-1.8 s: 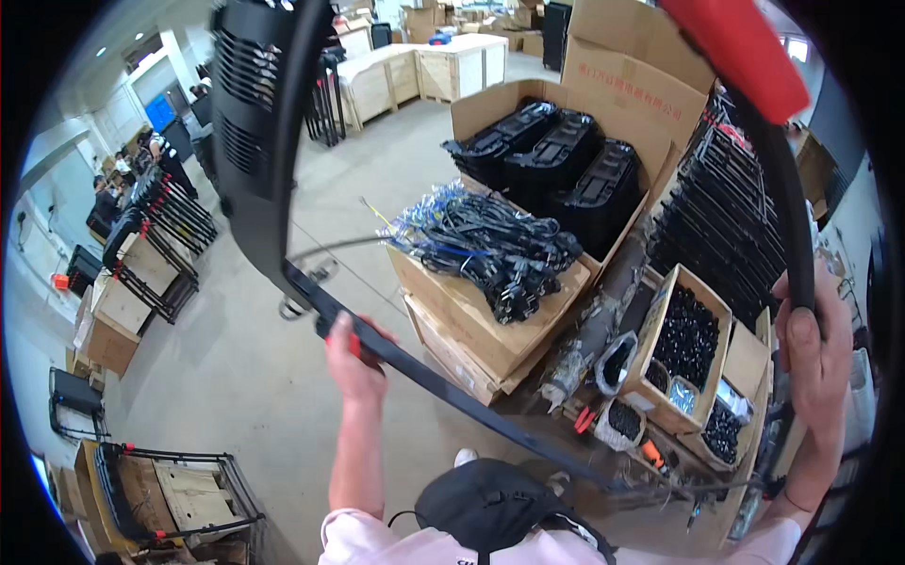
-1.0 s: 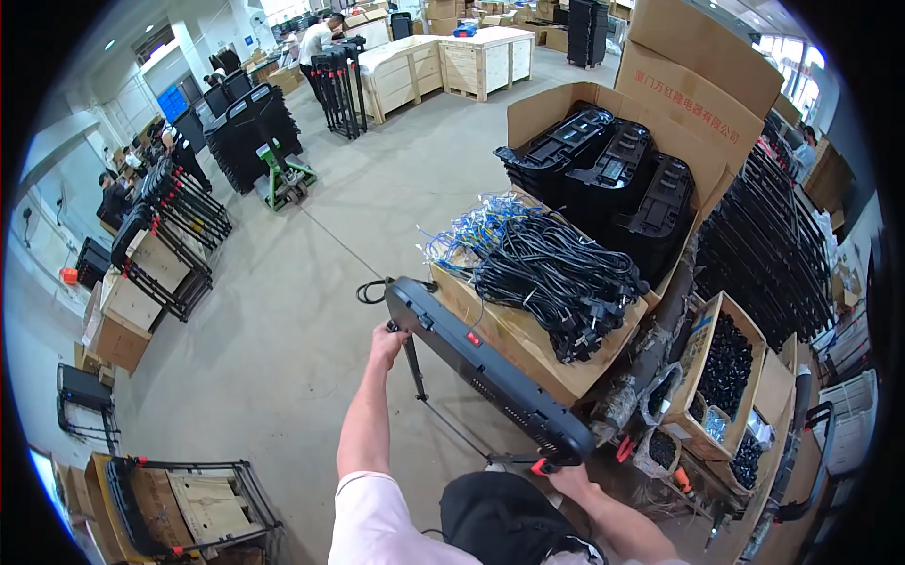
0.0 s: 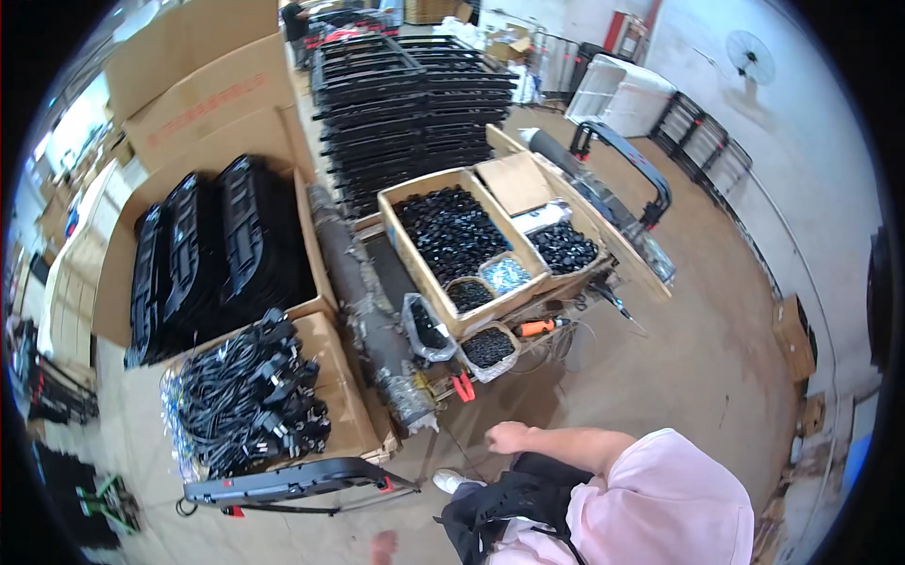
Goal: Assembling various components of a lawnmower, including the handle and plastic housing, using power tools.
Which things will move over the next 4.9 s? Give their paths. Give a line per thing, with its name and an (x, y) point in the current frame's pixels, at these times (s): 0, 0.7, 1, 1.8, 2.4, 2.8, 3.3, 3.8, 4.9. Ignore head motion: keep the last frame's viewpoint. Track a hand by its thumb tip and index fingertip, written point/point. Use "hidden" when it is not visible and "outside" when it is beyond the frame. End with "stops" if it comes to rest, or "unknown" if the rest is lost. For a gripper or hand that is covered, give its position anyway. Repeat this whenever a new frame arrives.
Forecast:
black tube frame with red clips: (628, 158) (628, 158) (628, 158) (628, 158) (628, 158) (628, 158) (628, 158) (617, 162) (715, 220)
left hand: (392, 530)/(397, 533) (432, 481)/(430, 483) (477, 439)/(466, 443) (391, 336)/(375, 327) (397, 318)/(360, 315) (397, 320)/(361, 317) (381, 317)/(350, 313) (435, 274)/(420, 282) (725, 247)/(720, 252)
right hand: (492, 449)/(491, 445) (568, 326)/(567, 326) (538, 328)/(540, 327) (491, 254)/(481, 252) (367, 251)/(369, 252) (369, 253)/(373, 254) (516, 231)/(516, 230) (652, 184)/(651, 189) (687, 335)/(675, 338)

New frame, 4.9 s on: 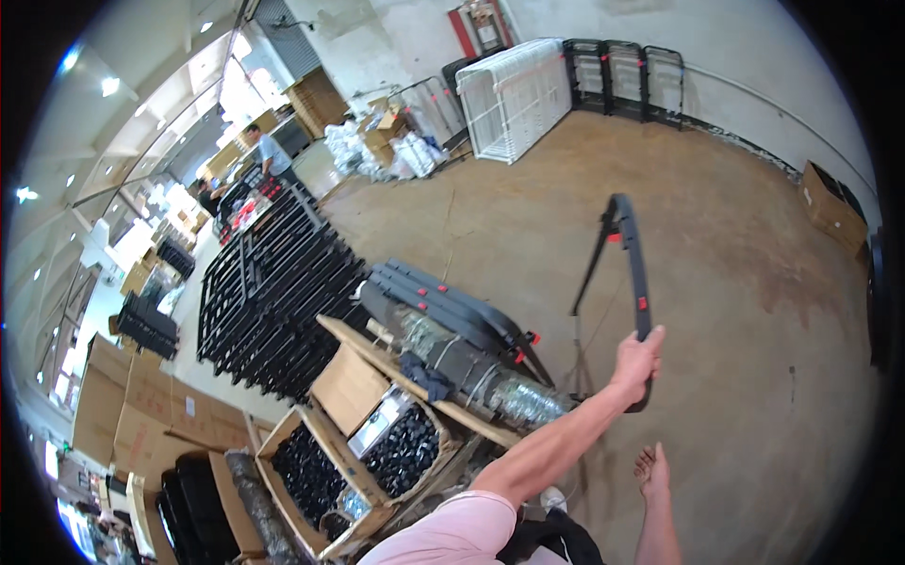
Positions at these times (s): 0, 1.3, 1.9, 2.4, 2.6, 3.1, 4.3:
black tube frame with red clips: (629, 275) (281, 421) (331, 411) (329, 414) (322, 418) (316, 421) (324, 415)
pneumatic drill with air hose: (494, 480) (494, 480) (494, 480) (494, 471) (494, 468) (532, 446) (528, 430)
left hand: (661, 327)/(653, 344) outside outside (303, 546)/(303, 541) (344, 509)/(347, 505) (489, 405)/(501, 396) (523, 397)/(527, 399)
right hand: (660, 443)/(644, 450) (475, 435)/(480, 442) (507, 469)/(507, 462) (498, 461)/(504, 452) (495, 478)/(504, 470) (532, 459)/(549, 454) (520, 438)/(531, 435)

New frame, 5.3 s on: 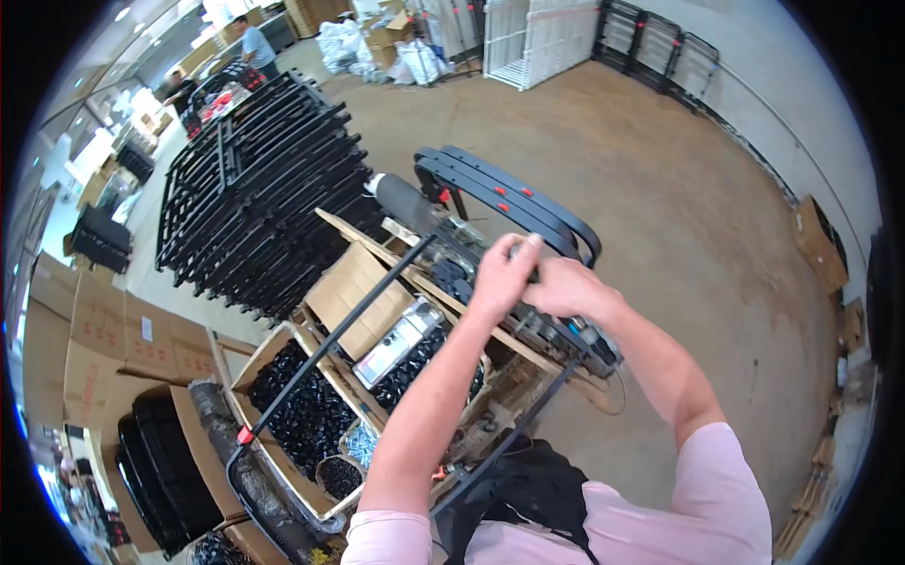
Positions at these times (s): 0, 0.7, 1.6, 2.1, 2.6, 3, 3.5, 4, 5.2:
pneumatic drill with air hose: (552, 294) (442, 206) (435, 207) (354, 248) (312, 499) (294, 484) (284, 478) stops
left hand: (535, 238)/(533, 253) (418, 170)/(426, 178) (416, 174)/(422, 183) (336, 262)/(377, 272) (298, 476)/(313, 479) (282, 464)/(296, 470) (277, 460)/(290, 467) (277, 450)/(289, 456) (284, 455)/(289, 465)
right hand: (530, 295)/(544, 303) (427, 209)/(446, 219) (429, 220)/(433, 226) (379, 265)/(379, 252) (339, 503)/(316, 485) (317, 492)/(300, 470) (310, 489)/(291, 466) (309, 478)/(288, 450) (309, 484)/(296, 467)

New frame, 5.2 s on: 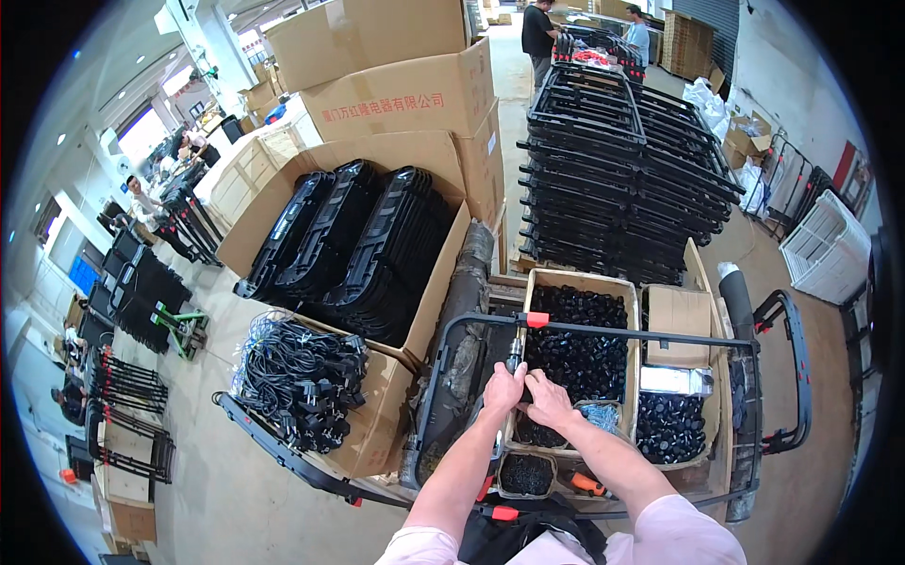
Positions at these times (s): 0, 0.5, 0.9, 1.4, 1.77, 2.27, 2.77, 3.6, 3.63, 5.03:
pneumatic drill with air hose: (518, 379) (515, 381) (522, 387) (529, 382) (527, 380) (528, 376) (527, 372) (520, 377) (520, 378) (480, 551)
left hand: (525, 364)/(503, 372) (522, 369)/(501, 377) (530, 378)/(509, 383) (538, 374)/(516, 380) (537, 373)/(513, 377) (537, 370)/(513, 371) (535, 366)/(510, 367) (530, 371)/(502, 374) (530, 371)/(503, 374) (487, 550)/(482, 550)
right hand: (521, 406)/(527, 383) (518, 411)/(526, 388) (527, 418)/(538, 393) (536, 414)/(546, 386) (536, 413)/(547, 385) (535, 410)/(547, 376) (532, 406)/(545, 371) (528, 412)/(533, 387) (527, 412)/(533, 388) outside/(495, 556)

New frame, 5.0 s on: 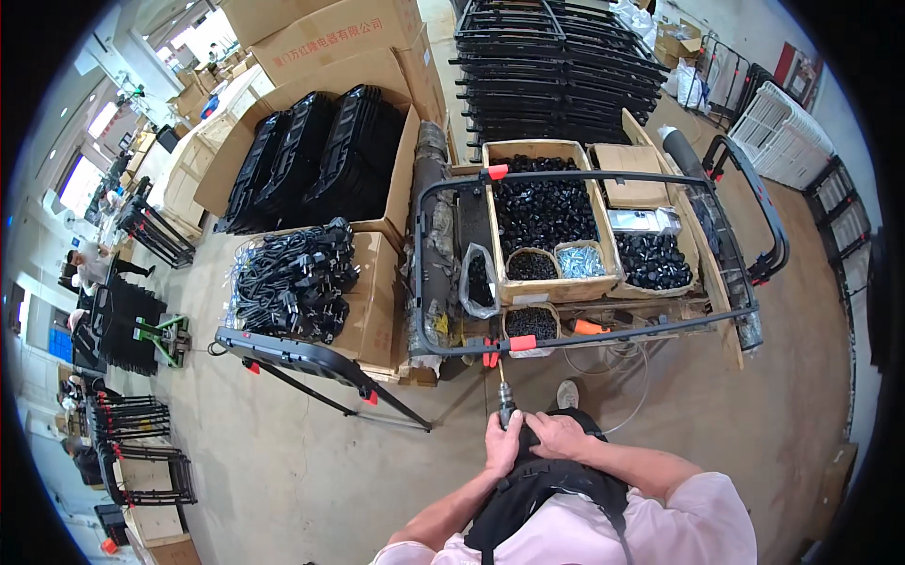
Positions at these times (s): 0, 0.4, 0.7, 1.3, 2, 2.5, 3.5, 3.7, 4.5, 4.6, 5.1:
pneumatic drill with air hose: (511, 417) (510, 410) (507, 408) (507, 401) (506, 398) (506, 404) (523, 402) (524, 400) (524, 395) (523, 397) (521, 405)
left hand: (517, 413)/(512, 419) (513, 404)/(508, 410) (510, 401)/(503, 408) (511, 394)/(501, 402) (513, 392)/(501, 401) (513, 400)/(503, 407) (531, 399)/(521, 407) (531, 396)/(520, 404) (531, 391)/(518, 398) (532, 393)/(519, 399) (530, 402)/(520, 409)
right hand: (534, 450)/(527, 417) (525, 444)/(526, 412) (520, 441)/(523, 409) (523, 432)/(525, 399) (523, 433)/(524, 411) (523, 442)/(523, 418) (538, 440)/(542, 402) (539, 437)/(543, 399) (539, 433)/(539, 408) (538, 436)/(539, 409) (538, 441)/(537, 417)

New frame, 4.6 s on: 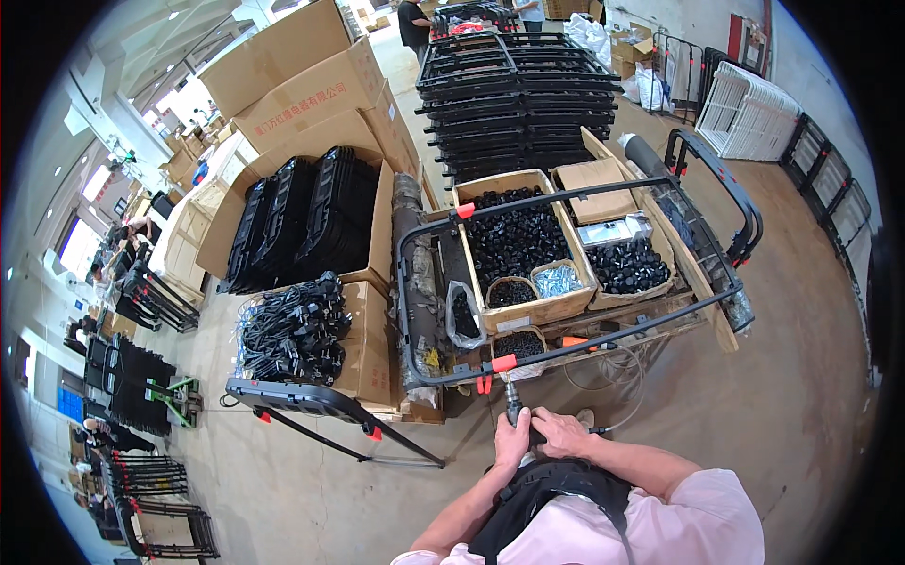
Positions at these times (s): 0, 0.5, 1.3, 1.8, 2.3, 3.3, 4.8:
pneumatic drill with air hose: (518, 415) (516, 424) (652, 354) hidden hidden (684, 311) (684, 311)
small black screw-in foot: hidden hidden hidden hidden (628, 225) (658, 184) (662, 182)
small black screw-in foot: hidden hidden hidden hidden (649, 274) (707, 284) (732, 295)
left hand: (525, 410)/(516, 419) (525, 419)/(517, 428) (598, 361)/(595, 361) (617, 295)/(618, 284) (630, 227)/(628, 222) (655, 183)/(659, 178) (662, 183)/(663, 180)
right hand: (538, 449)/(535, 424) (539, 456)/(535, 432) (652, 369)/(665, 357) (660, 346)/(666, 332) (651, 287)/(652, 286) (705, 287)/(703, 282) (731, 299)/(735, 297)

